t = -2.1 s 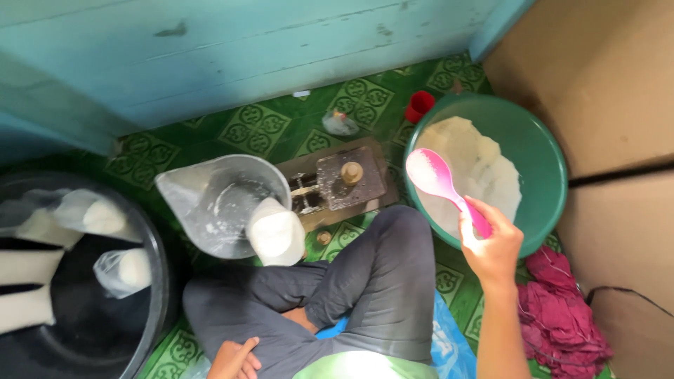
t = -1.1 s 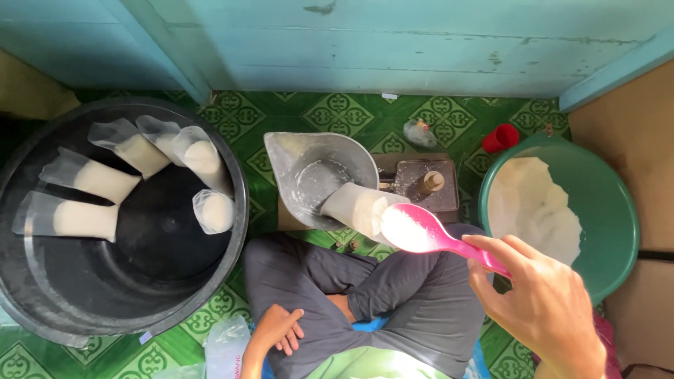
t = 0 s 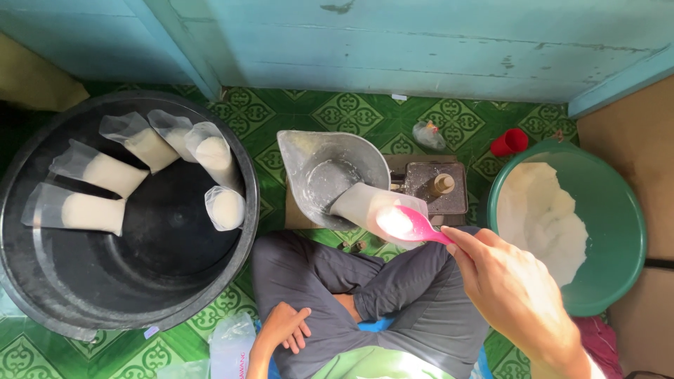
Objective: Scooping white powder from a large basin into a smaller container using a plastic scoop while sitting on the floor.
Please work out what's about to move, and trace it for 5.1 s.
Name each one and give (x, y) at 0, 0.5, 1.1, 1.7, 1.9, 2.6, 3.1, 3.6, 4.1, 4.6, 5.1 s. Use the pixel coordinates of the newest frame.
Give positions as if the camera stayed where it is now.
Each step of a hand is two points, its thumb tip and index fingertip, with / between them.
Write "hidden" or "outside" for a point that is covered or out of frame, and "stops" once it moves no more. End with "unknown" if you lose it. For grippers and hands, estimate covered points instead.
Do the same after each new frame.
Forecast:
pink plastic scoop: (417, 227) (417, 221) (422, 224) (464, 228) (509, 214) (537, 237) (515, 233) (529, 237) (543, 233) (555, 225) (518, 251)
right hand: (455, 256)/(448, 235) (455, 248)/(450, 229) (460, 246)/(455, 231) (511, 263)/(500, 236) (552, 253)/(547, 228) (542, 265)/(545, 253) (520, 262)/(520, 248) (534, 266)/(535, 253) (543, 267)/(546, 255) (575, 261)/(584, 241) (573, 290)/(564, 250)

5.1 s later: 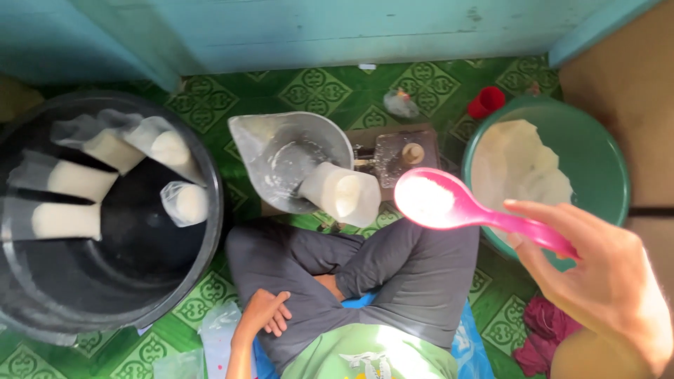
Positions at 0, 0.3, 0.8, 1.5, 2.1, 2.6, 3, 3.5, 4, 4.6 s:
pink plastic scoop: (465, 213) (412, 215) (375, 211) (371, 210) (372, 208) (370, 207) (369, 203) (373, 202) (376, 203) (369, 206)
right hand: (523, 248)/(512, 207) (458, 237)/(447, 214) (404, 229)/(402, 212) (401, 225)/(401, 212) (400, 221)/(402, 211) (400, 222)/(400, 209) (401, 219)/(401, 205) (405, 215)/(404, 201) (406, 216)/(406, 203) (397, 216)/(393, 203)

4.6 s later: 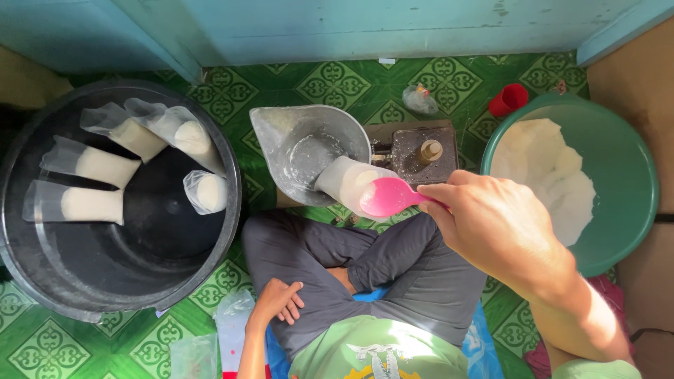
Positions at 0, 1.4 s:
pink plastic scoop: (402, 197) (437, 190)
right hand: (431, 207)/(426, 195) (484, 210)/(473, 190)

